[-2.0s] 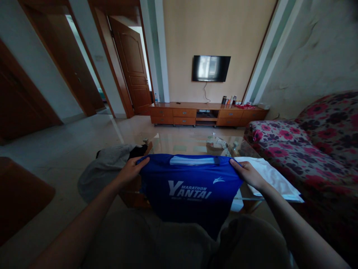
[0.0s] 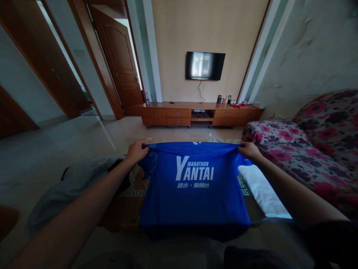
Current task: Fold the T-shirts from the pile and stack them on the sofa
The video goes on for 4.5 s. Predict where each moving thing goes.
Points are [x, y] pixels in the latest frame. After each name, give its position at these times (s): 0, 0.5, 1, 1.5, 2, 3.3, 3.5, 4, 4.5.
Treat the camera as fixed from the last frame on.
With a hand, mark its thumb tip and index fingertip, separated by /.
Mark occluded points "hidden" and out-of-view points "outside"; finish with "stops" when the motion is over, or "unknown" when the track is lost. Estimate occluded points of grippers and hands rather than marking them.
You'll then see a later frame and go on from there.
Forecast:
left hand: [149, 148]/[149, 147] [159, 153]/[155, 158] [161, 157]/[158, 154] [171, 159]/[170, 152] [168, 164]/[166, 159] [149, 178]/[149, 178] [146, 176]/[145, 176] [148, 175]/[148, 174] [149, 174]/[148, 166]
right hand: [238, 149]/[237, 149] [220, 151]/[223, 154] [211, 156]/[215, 152] [203, 157]/[203, 150] [206, 160]/[207, 156] [211, 183]/[213, 176] unknown

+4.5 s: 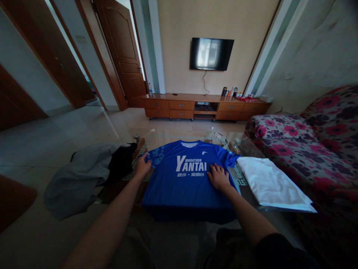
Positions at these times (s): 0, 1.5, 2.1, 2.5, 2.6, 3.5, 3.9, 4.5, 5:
left hand: [149, 161]/[148, 154] [152, 169]/[153, 162] [162, 168]/[163, 158] [171, 168]/[169, 161] [173, 168]/[171, 161] [180, 171]/[179, 163] [174, 165]/[171, 158] [169, 170]/[167, 161] [168, 170]/[166, 160]

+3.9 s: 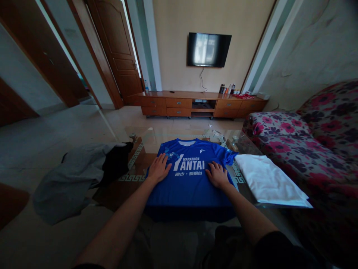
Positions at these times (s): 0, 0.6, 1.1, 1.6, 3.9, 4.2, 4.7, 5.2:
left hand: [171, 165]/[169, 157] [166, 170]/[164, 160] [165, 170]/[163, 159] unknown
right hand: [208, 169]/[210, 164] [229, 160]/[235, 162] [226, 162]/[234, 160] [227, 156]/[228, 158] unknown

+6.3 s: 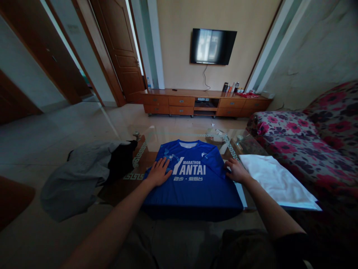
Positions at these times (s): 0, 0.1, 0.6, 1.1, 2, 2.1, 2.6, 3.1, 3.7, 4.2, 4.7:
right hand: [229, 173]/[225, 169] [227, 173]/[224, 169] [223, 174]/[223, 171] [209, 168]/[211, 166] [207, 163]/[208, 156] [205, 164]/[208, 156] [201, 161]/[204, 153] [205, 156]/[210, 149] [213, 165]/[218, 157] [228, 177]/[226, 184] [247, 239]/[240, 232]

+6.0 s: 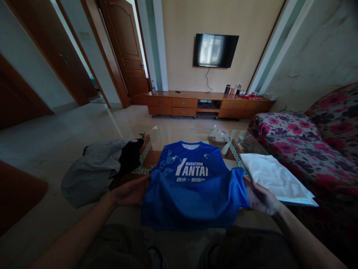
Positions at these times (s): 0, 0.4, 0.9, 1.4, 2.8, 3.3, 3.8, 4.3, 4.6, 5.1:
blue Yantai Marathon T-shirt: [192, 185] [194, 180] [193, 172] [194, 170] [193, 181] [192, 177] [191, 175] [192, 172] [194, 166] [195, 166]
left hand: [146, 187]/[157, 184] [155, 181]/[158, 167] [155, 183]/[159, 172] [154, 170]/[153, 172] [144, 178]/[145, 180] [156, 164]/[155, 167] [159, 164]/[158, 161] [169, 170]/[167, 161] [171, 164]/[170, 156] [170, 170]/[172, 162]
right hand: [245, 187]/[234, 182] [238, 189]/[231, 172] [241, 185]/[236, 172] [251, 173]/[250, 179] [250, 180]/[249, 184] [232, 169]/[232, 172] [229, 170]/[231, 162] [216, 171]/[220, 162] [217, 164]/[220, 157] [232, 176]/[240, 185]

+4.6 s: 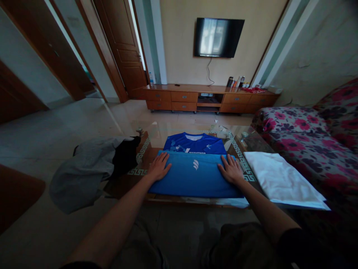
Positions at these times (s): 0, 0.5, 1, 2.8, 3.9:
left hand: [171, 164]/[170, 155] [169, 172]/[171, 163] [168, 174]/[169, 164] [163, 170]/[162, 161] [145, 191]/[139, 195]
right hand: [220, 165]/[223, 157] [238, 178]/[246, 188] [241, 175]/[243, 180] unknown

